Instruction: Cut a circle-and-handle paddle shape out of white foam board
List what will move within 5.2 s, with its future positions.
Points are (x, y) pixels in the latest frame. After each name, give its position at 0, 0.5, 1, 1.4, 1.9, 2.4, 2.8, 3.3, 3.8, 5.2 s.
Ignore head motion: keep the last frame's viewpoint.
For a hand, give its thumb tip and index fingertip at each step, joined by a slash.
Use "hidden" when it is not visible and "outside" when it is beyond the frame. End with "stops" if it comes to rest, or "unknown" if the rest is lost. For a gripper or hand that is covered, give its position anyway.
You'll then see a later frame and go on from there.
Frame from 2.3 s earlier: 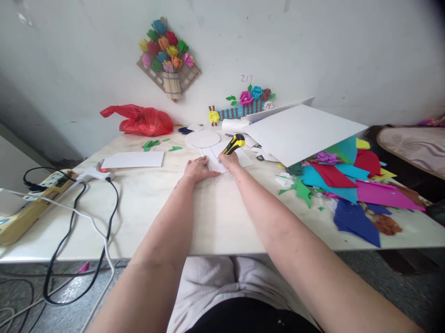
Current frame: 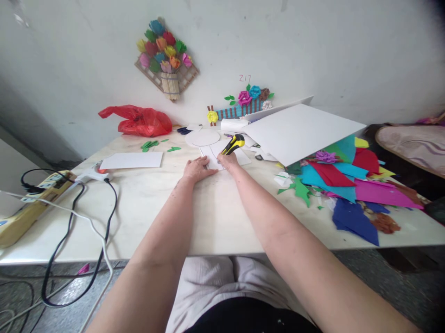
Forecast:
yellow and black utility knife: (232, 145) (232, 144) (233, 143) (233, 142) (234, 145) (233, 147) (233, 148) (233, 147) (235, 146) (245, 147)
left hand: (217, 171)/(211, 161) (217, 171)/(211, 161) (217, 171)/(211, 161) (217, 171)/(210, 160) (217, 171)/(211, 161) (216, 169)/(210, 161) (216, 170)/(210, 161) (216, 170)/(210, 161) (216, 170)/(210, 161) (198, 155)/(197, 154)

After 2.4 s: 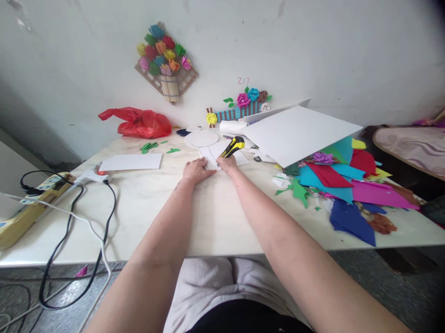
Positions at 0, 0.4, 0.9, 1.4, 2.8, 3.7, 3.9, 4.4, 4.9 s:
white foam board with circle-and-handle outline: (213, 150) (213, 149) (213, 150) (213, 150) (214, 150) (209, 148) (207, 148) (198, 143) (191, 134)
yellow and black utility knife: (232, 148) (232, 149) (232, 149) (234, 148) (244, 148) (242, 147) (241, 148) (247, 147) (246, 144)
left hand: (215, 171)/(209, 163) (215, 171)/(210, 162) (215, 171)/(210, 162) (215, 171)/(210, 162) (197, 157)/(196, 155) (203, 156)/(200, 158) (204, 160)/(200, 159) (191, 156)/(188, 152) (174, 155)/(180, 156)
right hand: (217, 159)/(216, 160) (218, 159)/(217, 160) (218, 160)/(217, 161) (219, 162)/(218, 162) (224, 159)/(223, 160) (222, 160)/(222, 161) (221, 161)/(221, 162) (226, 153)/(225, 158) (232, 149)/(232, 157)

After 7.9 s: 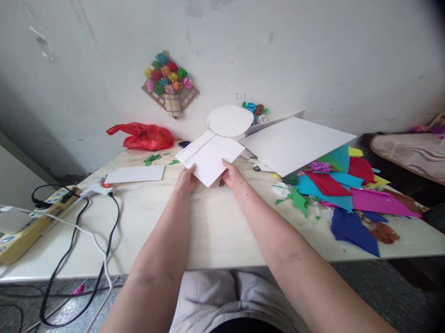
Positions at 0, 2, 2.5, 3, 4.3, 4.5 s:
white foam board with circle-and-handle outline: (215, 149) (202, 152) (193, 153) (206, 161) (206, 173) (205, 172)
yellow and black utility knife: (225, 175) hidden (229, 165) (243, 155) (242, 156) (246, 157)
left hand: (196, 165)/(194, 160) (187, 164)/(183, 159) (183, 164)/(179, 160) (193, 169)/(192, 164) (204, 178)/(190, 172) (202, 176)/(188, 171)

